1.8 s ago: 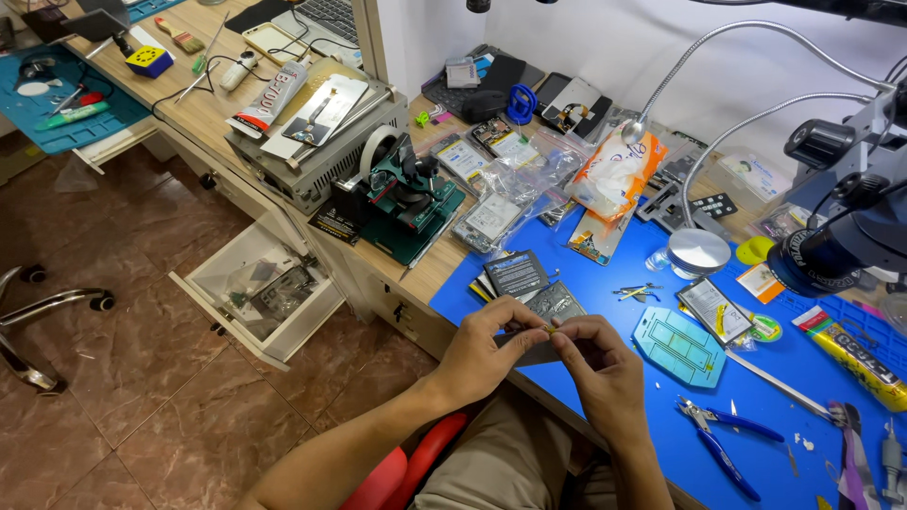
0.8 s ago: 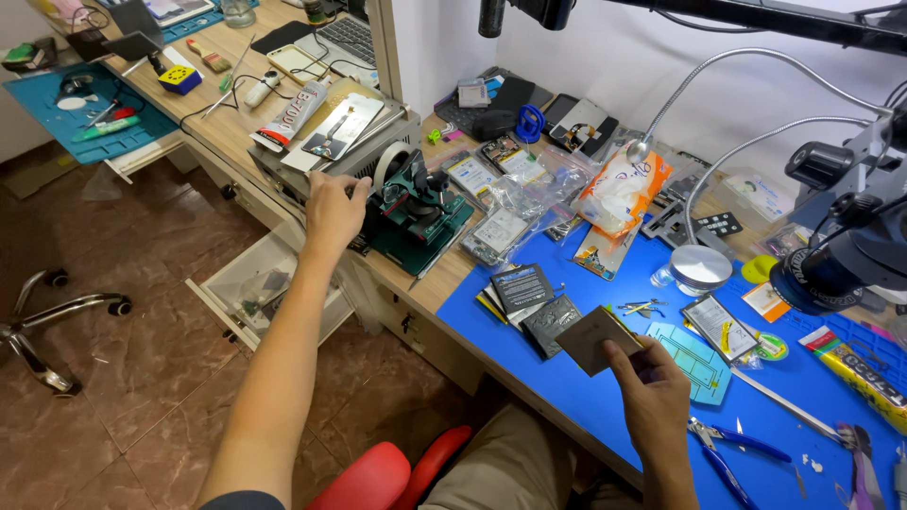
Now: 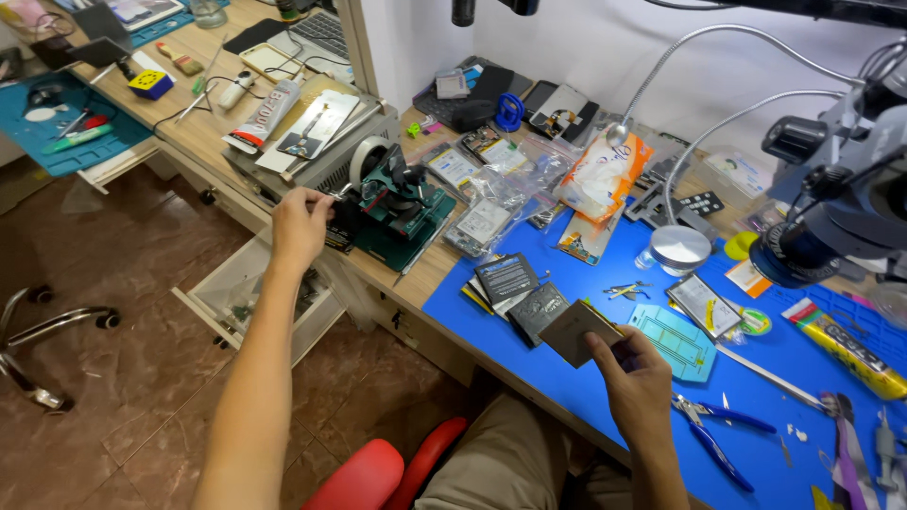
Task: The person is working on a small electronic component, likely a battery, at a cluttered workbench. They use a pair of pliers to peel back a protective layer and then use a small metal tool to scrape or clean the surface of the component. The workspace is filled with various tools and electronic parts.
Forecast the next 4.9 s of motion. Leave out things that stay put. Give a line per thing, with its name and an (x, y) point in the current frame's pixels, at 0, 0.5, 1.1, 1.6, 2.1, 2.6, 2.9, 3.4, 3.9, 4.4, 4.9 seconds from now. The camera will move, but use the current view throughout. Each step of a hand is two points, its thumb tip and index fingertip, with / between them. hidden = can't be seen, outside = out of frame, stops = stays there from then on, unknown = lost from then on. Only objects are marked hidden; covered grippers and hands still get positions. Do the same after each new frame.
flat silver-gray phone battery: (581, 334) (577, 334) (560, 361) (573, 410) (564, 364) (572, 365) (569, 366) (568, 368) (576, 379) (592, 377) (602, 387)
blue-handled cutting pliers: (713, 425) (713, 425) (713, 425) (713, 425) (713, 425) (713, 425) (713, 425) (713, 425) (713, 425) (713, 425) (753, 431)
small piece of tape: (336, 200) (330, 224) (571, 307) (613, 348) (625, 341) (592, 335) (585, 339) (577, 347) (589, 357) hidden hidden
left hand: (328, 197)/(328, 204) (329, 222)/(329, 220) (573, 367)/(585, 295) (572, 408)/(601, 354) (576, 346)/(585, 345) (589, 351)/(590, 333) (584, 346)/(583, 339) (586, 355)/(578, 347) (592, 369)/(588, 331) (604, 390)/(608, 377) (610, 409)/(620, 391)
right hand: (591, 338)/(591, 338) (590, 338)/(590, 334) (588, 357)/(588, 349) (613, 353)/(614, 347) (636, 340)/(627, 350) (604, 333)/(596, 338) (598, 330)/(592, 336) (593, 339)/(590, 343) (600, 362)/(595, 362) (639, 379)/(636, 369) (757, 431)/(758, 430)

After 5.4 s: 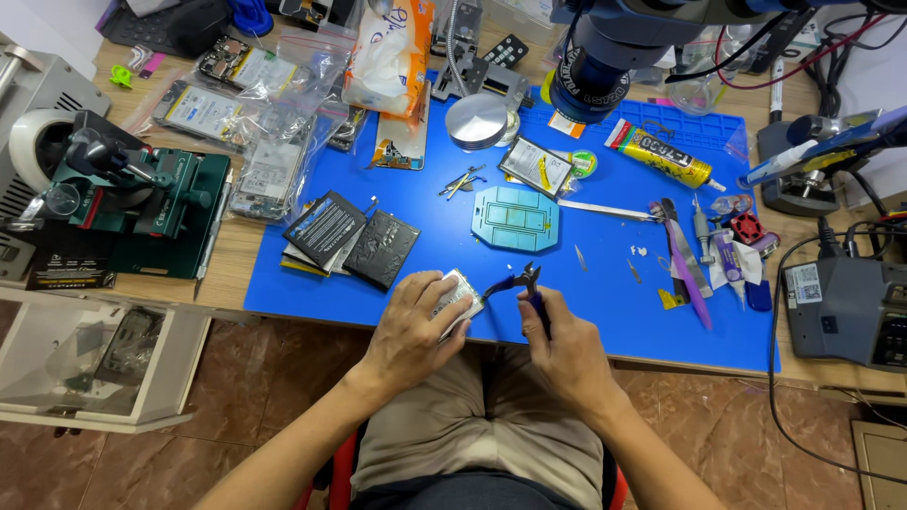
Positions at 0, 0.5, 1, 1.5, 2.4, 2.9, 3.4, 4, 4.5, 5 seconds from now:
flat silver-gray phone battery: (453, 302) (454, 301) (454, 300) (454, 300) (456, 303) (454, 300) (452, 302) (453, 302) (451, 270) (448, 259)
blue-handled cutting pliers: (522, 288) (544, 282) (540, 274) (529, 276) (533, 265) (523, 264) (511, 266) (520, 268) (534, 250) (522, 247)
left hand: (468, 319)/(470, 299) (467, 318)/(468, 299) (466, 318)/(460, 302) (467, 318)/(461, 304) (468, 321)/(462, 305) (465, 318)/(461, 303) (467, 318)/(463, 302) (466, 320)/(460, 304) (471, 293)/(468, 278) (464, 279)/(459, 272)
right hand: (523, 308)/(521, 299) (544, 301)/(539, 296) (540, 294)/(536, 294) (531, 296)/(528, 298) (531, 285)/(526, 284) (518, 282)/(514, 283) (510, 286)/(508, 290) (520, 289)/(513, 295) (543, 267)/(533, 260) (528, 272)/(526, 271)

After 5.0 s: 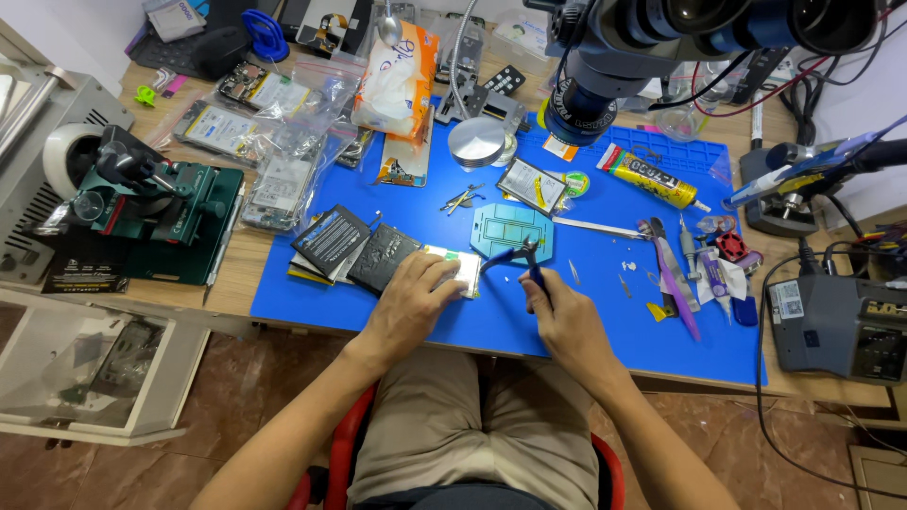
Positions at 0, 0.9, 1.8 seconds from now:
blue-handled cutting pliers: (520, 261) (528, 261) (541, 278)
right hand: (526, 284)/(523, 284) (533, 287)/(531, 290) (543, 306)/(534, 304)

